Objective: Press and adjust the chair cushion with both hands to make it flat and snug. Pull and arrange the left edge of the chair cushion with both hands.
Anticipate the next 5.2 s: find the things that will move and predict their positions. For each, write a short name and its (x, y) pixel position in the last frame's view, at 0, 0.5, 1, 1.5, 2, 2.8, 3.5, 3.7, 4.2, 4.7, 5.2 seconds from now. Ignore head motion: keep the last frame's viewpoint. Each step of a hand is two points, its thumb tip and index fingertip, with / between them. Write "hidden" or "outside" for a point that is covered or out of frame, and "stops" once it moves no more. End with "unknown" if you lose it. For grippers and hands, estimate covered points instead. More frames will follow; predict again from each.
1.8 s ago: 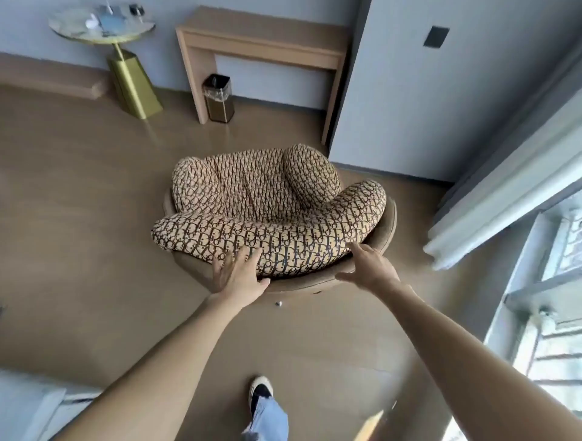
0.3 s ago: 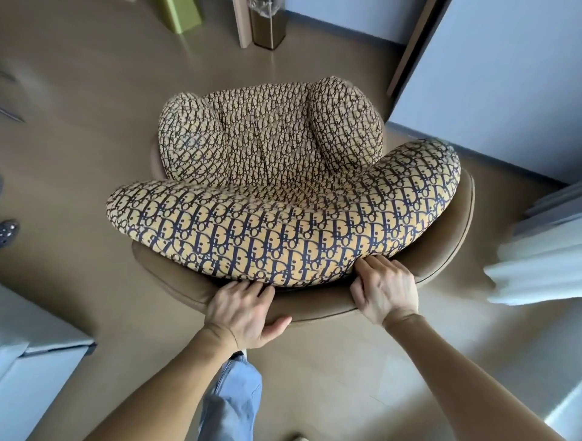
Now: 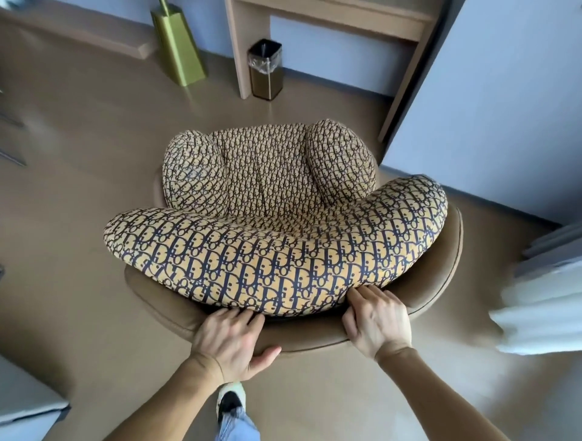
patterned cushioned armchair: (282, 236) (278, 182) (276, 142) (271, 116) (266, 111) (260, 104) (262, 67) (259, 71) (245, 72) (233, 74) (239, 87)
left hand: (275, 343)/(252, 326) (269, 258)/(250, 246) (265, 194)/(246, 191) (255, 149)/(238, 150) (246, 138)/(231, 143) (252, 143)/(245, 142) (183, 105)/(191, 79) (186, 88)/(193, 86) (179, 86)/(186, 86) (185, 81)/(201, 73) (212, 77)/(224, 71)
right hand: (351, 311)/(358, 314) (336, 237)/(342, 243) (323, 178)/(330, 185) (308, 139)/(316, 150) (299, 132)/(306, 142) (253, 163)/(270, 143) (262, 135)/(270, 121) (185, 94)/(207, 79) (157, 79)/(185, 76) (169, 79)/(184, 91) (189, 85)/(208, 83)

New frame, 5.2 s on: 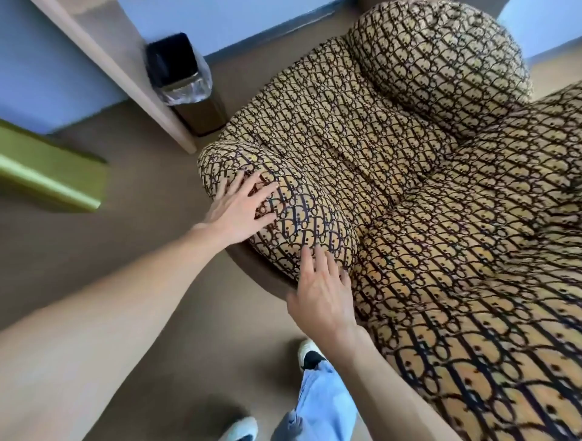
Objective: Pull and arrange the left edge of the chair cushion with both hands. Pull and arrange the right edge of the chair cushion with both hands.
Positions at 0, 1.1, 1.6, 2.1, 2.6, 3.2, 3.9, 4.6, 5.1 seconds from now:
patterned cushioned armchair: (427, 209) (328, 215) (297, 194) (264, 183) (229, 193) (247, 196) (284, 208) (338, 295) (407, 326)
left hand: (275, 212)/(276, 180) (230, 268)/(250, 237) (223, 212)/(236, 199) (185, 194)/(203, 183) (157, 198)/(181, 178) (158, 177)/(198, 177) (245, 267)/(268, 265) (322, 413)/(328, 321) outside/(522, 375)
right hand: (293, 284)/(309, 241) (271, 297)/(290, 287) (243, 252)/(257, 236) (199, 234)/(216, 219) (168, 230)/(201, 218) (242, 307)/(298, 303) (188, 299)/(268, 301) outside outside

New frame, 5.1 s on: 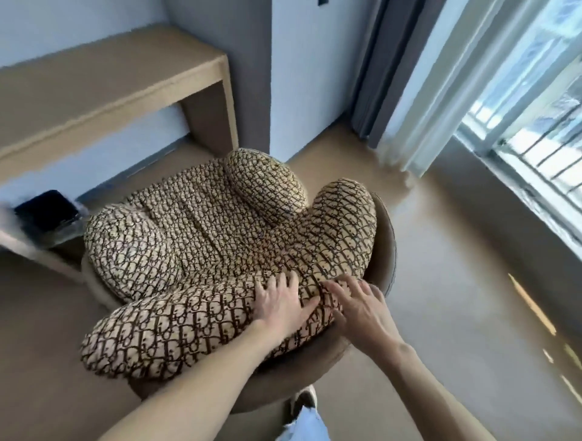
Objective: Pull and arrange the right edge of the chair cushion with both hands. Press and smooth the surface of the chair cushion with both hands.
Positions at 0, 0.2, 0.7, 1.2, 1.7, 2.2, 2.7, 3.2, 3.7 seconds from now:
patterned cushioned armchair: (246, 273) (255, 266) (272, 254) (295, 256) (297, 268) (280, 248) (247, 204) (226, 173) (234, 178)
left hand: (317, 294)/(290, 269) (325, 292)/(295, 271) (322, 299)/(301, 283) (292, 329)/(266, 309) (290, 326)/(266, 304) (276, 289)/(252, 269) (242, 230)/(221, 216) (217, 193)/(198, 181) (220, 190)/(202, 180)
right hand: (333, 309)/(324, 278) (341, 296)/(331, 261) (357, 291)/(336, 258) (366, 289)/(339, 259) (364, 284)/(341, 258) (347, 254)/(324, 232) (305, 202)/(285, 185) (276, 168)/(258, 155) (273, 165)/(257, 153)

